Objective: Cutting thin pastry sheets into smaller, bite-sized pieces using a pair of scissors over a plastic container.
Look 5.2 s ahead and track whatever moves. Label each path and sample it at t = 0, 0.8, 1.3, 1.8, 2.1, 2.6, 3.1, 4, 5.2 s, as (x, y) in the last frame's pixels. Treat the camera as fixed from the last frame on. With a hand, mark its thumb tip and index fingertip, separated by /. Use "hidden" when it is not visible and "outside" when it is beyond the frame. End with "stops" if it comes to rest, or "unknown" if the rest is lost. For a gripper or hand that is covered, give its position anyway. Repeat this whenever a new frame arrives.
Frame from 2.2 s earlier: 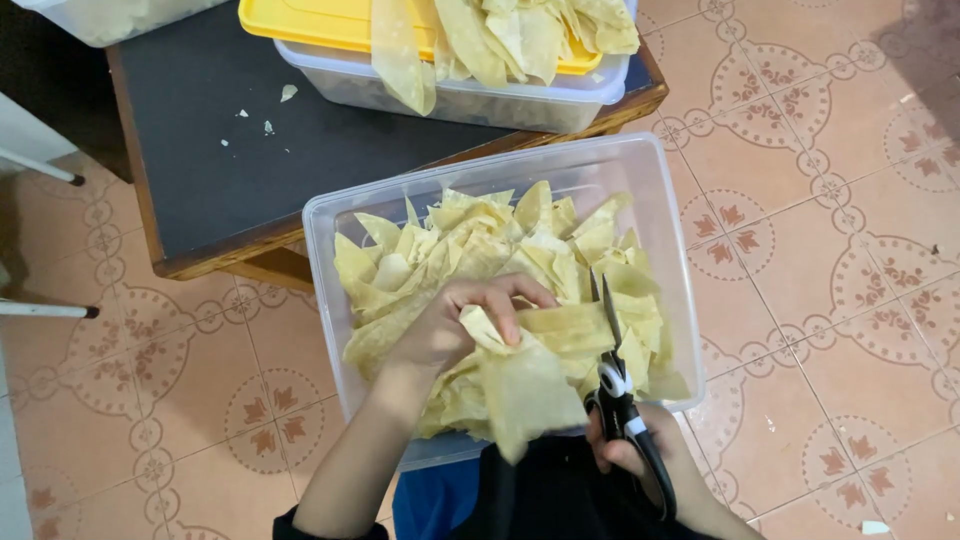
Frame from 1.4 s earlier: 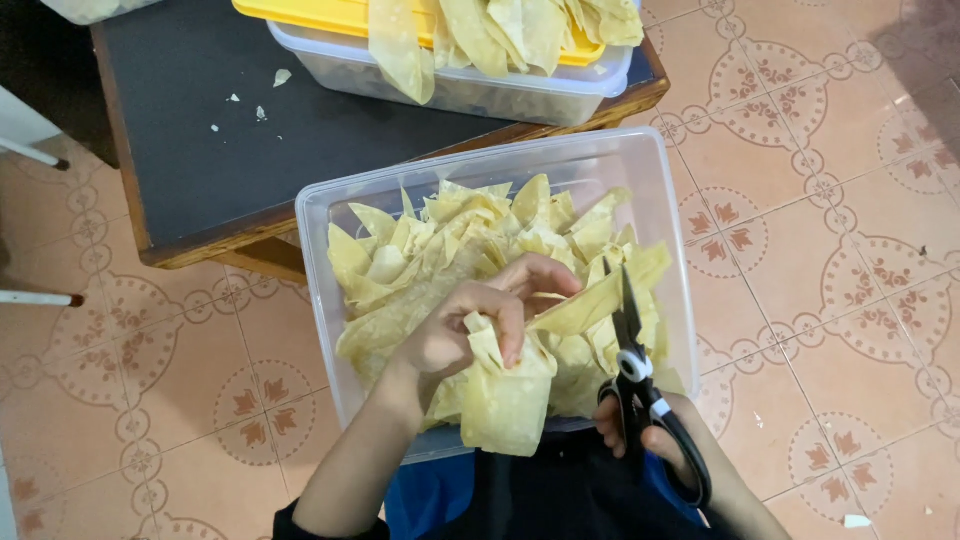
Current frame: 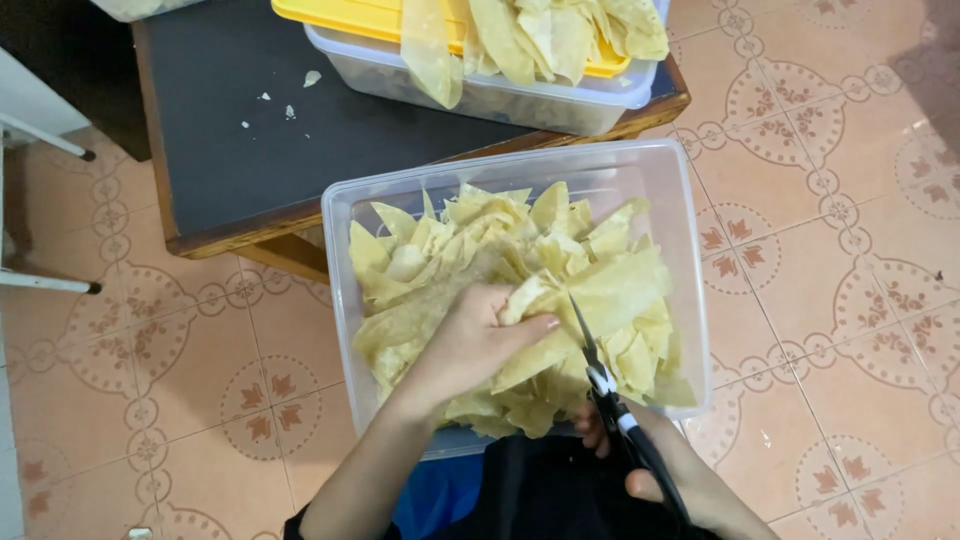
black and white kitchen scissors: (603, 386) (710, 356) (724, 274) (714, 281) (736, 296) (684, 274) (722, 274) (592, 364) (595, 263)
folded pale yellow pastry sheet: (562, 312) (596, 268) (616, 320) (619, 325) (601, 330) (575, 346) (561, 314) (542, 280) hidden
left hand: (552, 324)/(538, 343) (594, 279)/(608, 277) (602, 324)/(593, 348) (613, 340)/(585, 361) (587, 331)/(566, 329) (581, 354)/(575, 310) (525, 301)/(532, 284) (520, 295)/(519, 270) (478, 320)/(455, 321)
right hand: (637, 475)/(575, 415) (699, 408)/(652, 410) (616, 322)/(639, 320) (636, 339)/(647, 321) (635, 350)/(656, 334) (603, 358)/(615, 327) (635, 342)/(646, 324) (593, 442)/(564, 413) (574, 320)/(545, 315)

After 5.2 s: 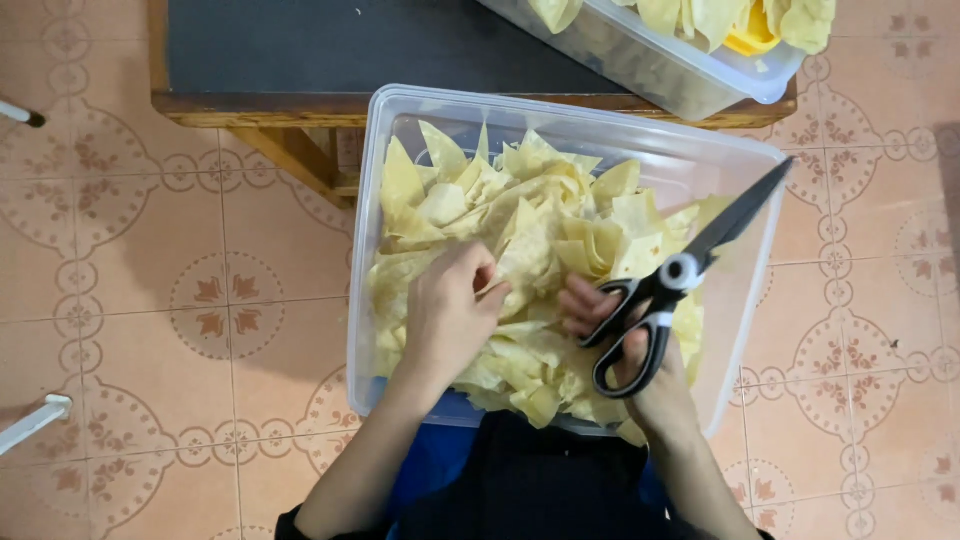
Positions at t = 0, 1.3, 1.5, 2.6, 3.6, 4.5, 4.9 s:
black and white kitchen scissors: (678, 274) (597, 375) (614, 378) (635, 426) (751, 402) (762, 287) (809, 280)
broad thin pastry sheet: (513, 262) (578, 264) (590, 305) (624, 362) hidden hidden hidden
bunch of brown-speckled pastry sheets: hidden (549, 215) (549, 215) (549, 215) (538, 252) (662, 321) (667, 312)
left hand: (510, 292)/(487, 287) (546, 309)/(562, 264) (572, 346)/(604, 311) (624, 408)/(733, 309) (532, 287)/(516, 296) (633, 380)/(622, 259) (627, 365)/(604, 316)
right hand: (642, 332)/(593, 311) (597, 465)/(564, 411) (629, 472)/(566, 408) (650, 514)/(588, 448) (717, 464)/(664, 420) (664, 354)/(677, 299) (676, 321)/(691, 302)

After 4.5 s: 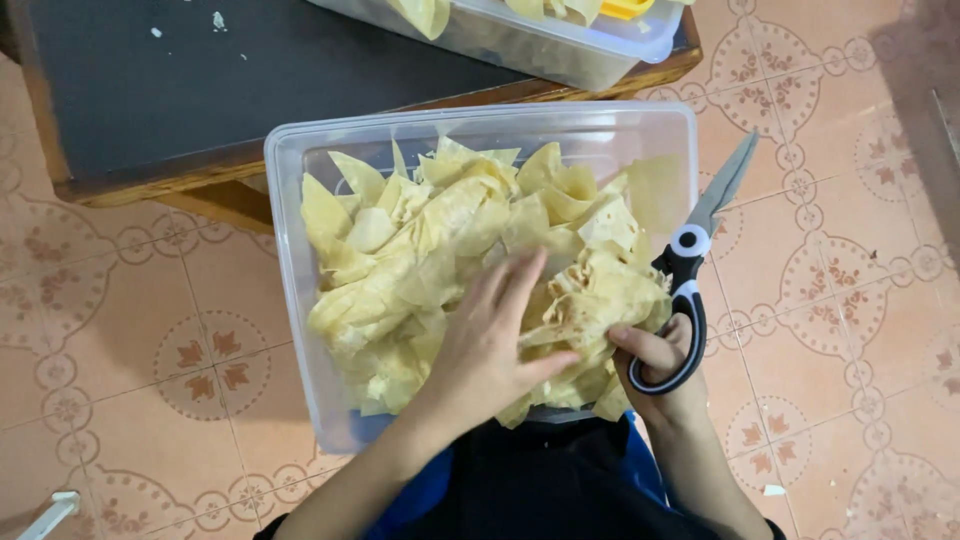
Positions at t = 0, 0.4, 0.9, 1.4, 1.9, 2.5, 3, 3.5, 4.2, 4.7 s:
black and white kitchen scissors: (689, 245) (720, 232) (755, 209) (726, 226) (594, 379) (594, 396) (714, 243) (765, 141) (588, 386) (588, 376)
bunch of brown-speckled pastry sheets: (597, 300) (595, 291) (562, 304) (521, 282) (541, 289) (529, 341) (603, 320) (619, 312) (521, 308) (543, 295)
left hand: (583, 363)/(543, 248) (570, 351)/(541, 307) (552, 371)/(561, 315) (500, 328)/(505, 324) (530, 325)/(534, 213) (554, 363)/(493, 362) (635, 351)/(625, 227) (600, 352)/(605, 319) (512, 316)/(512, 312) (549, 326)/(481, 332)
right hand: (609, 331)/(615, 272) (608, 298)/(617, 277) (609, 285)/(647, 246) (632, 304)/(631, 281) (629, 482)/(561, 404) (623, 487)/(570, 434) (642, 350)/(635, 310) (674, 276)/(687, 242) (633, 475)/(563, 385) (618, 475)/(552, 388)

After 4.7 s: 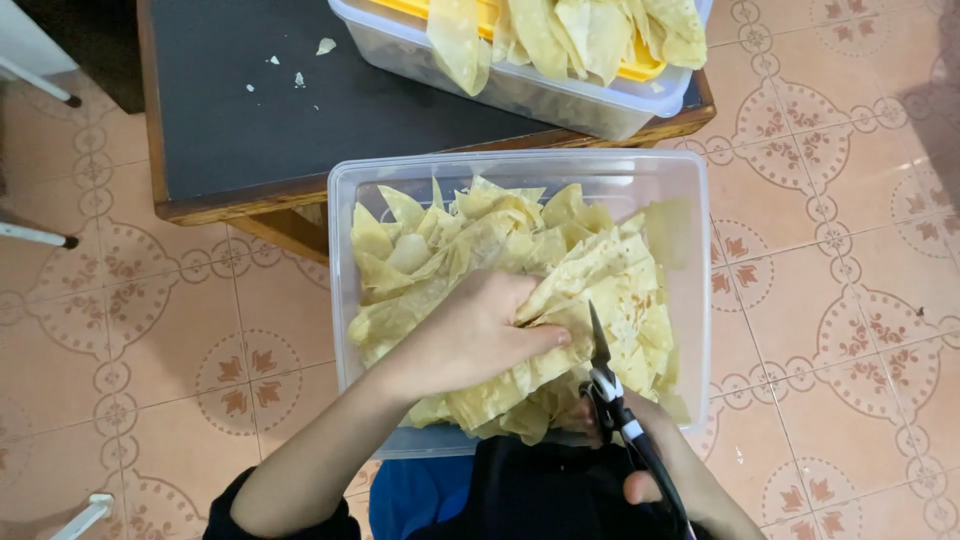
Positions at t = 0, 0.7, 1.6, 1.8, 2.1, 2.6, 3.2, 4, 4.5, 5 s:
black and white kitchen scissors: (609, 391) (665, 382) (676, 270) (741, 273) (707, 288) (705, 245) (753, 268) (607, 396) (683, 299) (735, 257)
bunch of brown-speckled pastry sheets: (567, 307) (582, 332) (592, 329) (558, 323) (525, 323) (499, 342) (559, 317) (533, 360) (574, 372) (587, 333)
left hand: (572, 337)/(510, 336) (586, 339)/(557, 323) (588, 326)/(576, 301) (543, 310)/(533, 285) (507, 291)/(508, 283) (484, 302)/(524, 288) (553, 330)/(545, 320) (569, 348)/(567, 340) (578, 366)/(580, 305) (546, 357)/(543, 315)
right hand: (636, 482)/(575, 405) (647, 440)/(617, 434) (596, 349)/(626, 331) (634, 322)/(661, 312) (651, 343)/(649, 332) (599, 325)/(624, 306) (639, 314)/(653, 308) (600, 466)/(589, 453) (605, 392)/(622, 330) (620, 325)/(656, 287)

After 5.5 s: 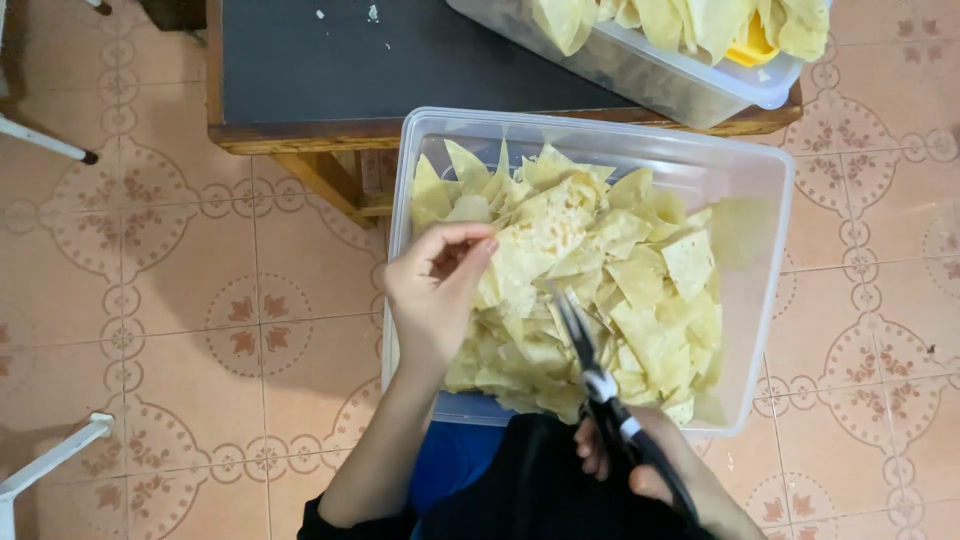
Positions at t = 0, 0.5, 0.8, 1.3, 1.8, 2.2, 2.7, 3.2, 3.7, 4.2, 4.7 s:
black and white kitchen scissors: (603, 390) (601, 413) (626, 384) (772, 427) (756, 431) (793, 421) (669, 435) (669, 432) (687, 435) (787, 421) (688, 415)
bunch of brown-speckled pastry sheets: (537, 247) (546, 274) (597, 316) hidden hidden hidden hidden hidden hidden hidden hidden
small translucent pastry strip: hidden hidden hidden hidden hidden hidden (683, 277) (638, 341) (648, 368) hidden hidden
left hand: (493, 244)/(492, 230) (524, 247)/(520, 242) (574, 298)/(571, 299) (619, 390)/(626, 374) (563, 364)/(562, 368) (615, 351)/(631, 328) (640, 299)/(652, 309) (634, 344)/(635, 326) (649, 370)/(655, 363) (559, 278)/(555, 274) (548, 274)/(540, 210)
right hand: (642, 475)/(579, 447) (656, 489)/(579, 431) (675, 483)/(573, 407) (758, 487)/(721, 466) (737, 487)/(694, 459) (771, 480)/(709, 456) (700, 509)/(628, 458) (713, 507)/(623, 450) (683, 497)/(654, 491) (761, 481)/(703, 449) (678, 472)/(645, 461)

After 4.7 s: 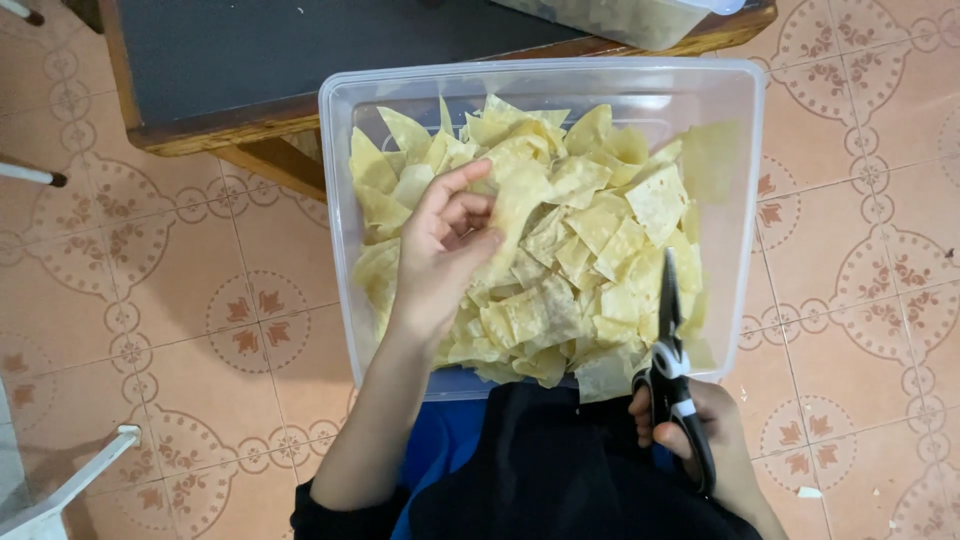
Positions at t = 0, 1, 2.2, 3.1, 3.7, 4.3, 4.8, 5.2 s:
black and white kitchen scissors: (670, 363) (800, 222) (619, 346) (790, 339) (787, 351) (801, 269) (710, 311) (664, 374)
thin translucent pastry sheet: (510, 210) (620, 269) (581, 235) (566, 325) hidden hidden hidden hidden
pale yellow pastry piece: hidden hidden hidden hidden (647, 310) (646, 317) (615, 269) (623, 246)
left hand: (505, 237)/(487, 168) (540, 281)/(536, 226) (548, 244)/(528, 219) (553, 324)/(612, 279) (631, 330)/(617, 321) (609, 313)/(642, 275) (601, 280)/(606, 226) (608, 271)/(612, 222)
right hand: (660, 424)/(632, 414) (678, 285)/(699, 275) (662, 444)/(579, 373) (781, 424)/(741, 361) (765, 426)/(711, 386) (673, 327)/(695, 307) (708, 397)/(649, 364) (696, 460)/(626, 405)

